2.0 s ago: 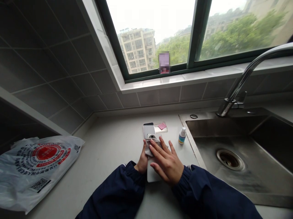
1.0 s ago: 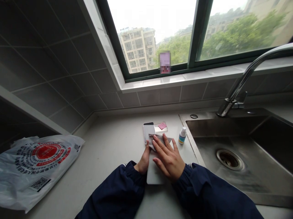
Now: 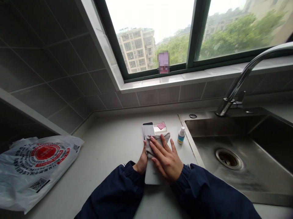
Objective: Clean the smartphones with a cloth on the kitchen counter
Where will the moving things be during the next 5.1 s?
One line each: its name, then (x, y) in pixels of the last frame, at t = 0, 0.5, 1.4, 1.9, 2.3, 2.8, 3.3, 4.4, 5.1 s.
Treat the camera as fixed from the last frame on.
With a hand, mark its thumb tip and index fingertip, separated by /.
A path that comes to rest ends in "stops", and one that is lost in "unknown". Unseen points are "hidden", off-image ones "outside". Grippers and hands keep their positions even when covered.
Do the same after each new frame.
gray cleaning cloth: (156, 145) (155, 146) (157, 144) (155, 149) (155, 145) (156, 143) (157, 143) (156, 144) (154, 151)
right hand: (155, 157)/(150, 142) (155, 159)/(149, 146) (154, 158)/(151, 141) (153, 162)/(148, 147) (154, 158)/(152, 141) (155, 157)/(153, 140) (156, 154)/(155, 138) (156, 156)/(153, 140) (154, 160)/(148, 148)

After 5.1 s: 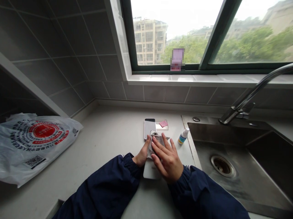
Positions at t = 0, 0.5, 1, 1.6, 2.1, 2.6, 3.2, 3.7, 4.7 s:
gray cleaning cloth: (156, 147) (156, 147) (159, 144) (158, 144) (158, 144) (157, 144) (156, 145) (160, 141) (153, 151)
right hand: (155, 155)/(151, 143) (154, 156)/(149, 143) (157, 152)/(153, 140) (152, 156)/(153, 138) (156, 153)/(153, 141) (156, 153)/(153, 141) (155, 155)/(152, 141) (157, 152)/(156, 137) (150, 161)/(147, 147)

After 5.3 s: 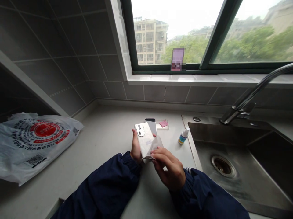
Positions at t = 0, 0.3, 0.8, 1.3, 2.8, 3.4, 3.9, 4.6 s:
white smartphone with oval camera: (146, 140) (144, 140) (146, 141) (153, 133) (165, 129) stops
white-edged smartphone with black screen: (152, 127) (152, 127) (152, 127) (152, 127) (150, 130) (150, 131) (149, 128) (149, 134)
gray cleaning cloth: (153, 150) (157, 161) (157, 161) hidden (169, 154) (168, 158) (168, 155) (163, 150)
left hand: (133, 129)/(154, 134) (130, 129)/(152, 134) (133, 129)/(152, 135) (145, 129)/(154, 135) (149, 132)/(146, 129) (152, 137)/(150, 132) (151, 137)/(143, 126) (150, 137)/(153, 130)
right hand: (155, 160)/(151, 156) (150, 160)/(150, 149) (153, 159)/(150, 150) (159, 150)/(156, 146) (168, 139)/(168, 140) (167, 139)/(169, 134) (167, 139)/(170, 133) (166, 142)/(166, 141)

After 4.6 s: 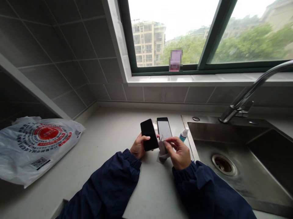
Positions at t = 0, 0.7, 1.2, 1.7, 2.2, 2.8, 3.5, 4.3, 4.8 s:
white-edged smartphone with black screen: (149, 134) (154, 141) (156, 141) (155, 141) (158, 151) (159, 149) (158, 149) (160, 156) (159, 156)
gray cleaning cloth: (163, 150) (168, 150) (169, 148) (168, 142) (160, 139) (155, 146) (153, 147) (160, 145) (158, 147)
left hand: (150, 137)/(153, 131) (150, 137)/(160, 141) (152, 136)/(161, 141) (152, 135)/(161, 141) (149, 133)/(163, 142) (146, 132)/(164, 141) (144, 133)/(165, 136) (150, 135)/(166, 136) (149, 134)/(166, 135)
right hand: (166, 142)/(166, 141) (169, 140)/(169, 141) (173, 137)/(173, 139) (176, 137)/(177, 138) (159, 153)/(156, 152) (156, 157)/(150, 148) (155, 154)/(153, 141) (160, 152)/(157, 137) (158, 156)/(155, 138)

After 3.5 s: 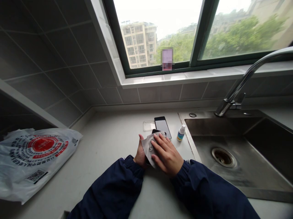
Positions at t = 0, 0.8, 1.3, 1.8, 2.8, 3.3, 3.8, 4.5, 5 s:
white-edged smartphone with black screen: (155, 150) (157, 157) (156, 157) (153, 148) (153, 151) (153, 151) (154, 153) (155, 154) (153, 150)
gray cleaning cloth: (152, 148) (158, 145) (157, 147) (154, 139) (154, 145) (155, 145) (154, 145) (159, 147) (154, 150)
left hand: (141, 135)/(163, 135) (148, 136)/(163, 135) (147, 135)/(163, 134) (148, 136)/(160, 135) (145, 133)/(161, 132) (142, 134)/(161, 133) (142, 134)/(160, 132) (142, 133)/(162, 138) (141, 132)/(160, 138)
right hand: (154, 155)/(151, 141) (159, 152)/(155, 138) (158, 156)/(152, 138) (157, 150)/(155, 148) (154, 156)/(152, 139) (154, 156)/(151, 140) (155, 155)/(153, 138) (154, 156)/(152, 140) (148, 177)/(143, 155)

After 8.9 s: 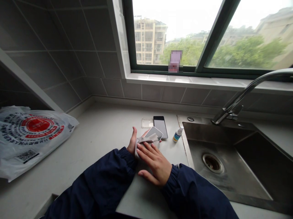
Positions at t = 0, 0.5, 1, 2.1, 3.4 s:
white-edged smartphone with black screen: (149, 141) (149, 141) (149, 141) (151, 147) (147, 138)
gray cleaning cloth: hidden (144, 147) (144, 147) (157, 139) (151, 136)
left hand: (136, 127)/(156, 132) (136, 127)/(156, 132) (136, 126)/(156, 131) (141, 129)/(158, 130) (135, 125)/(149, 126)

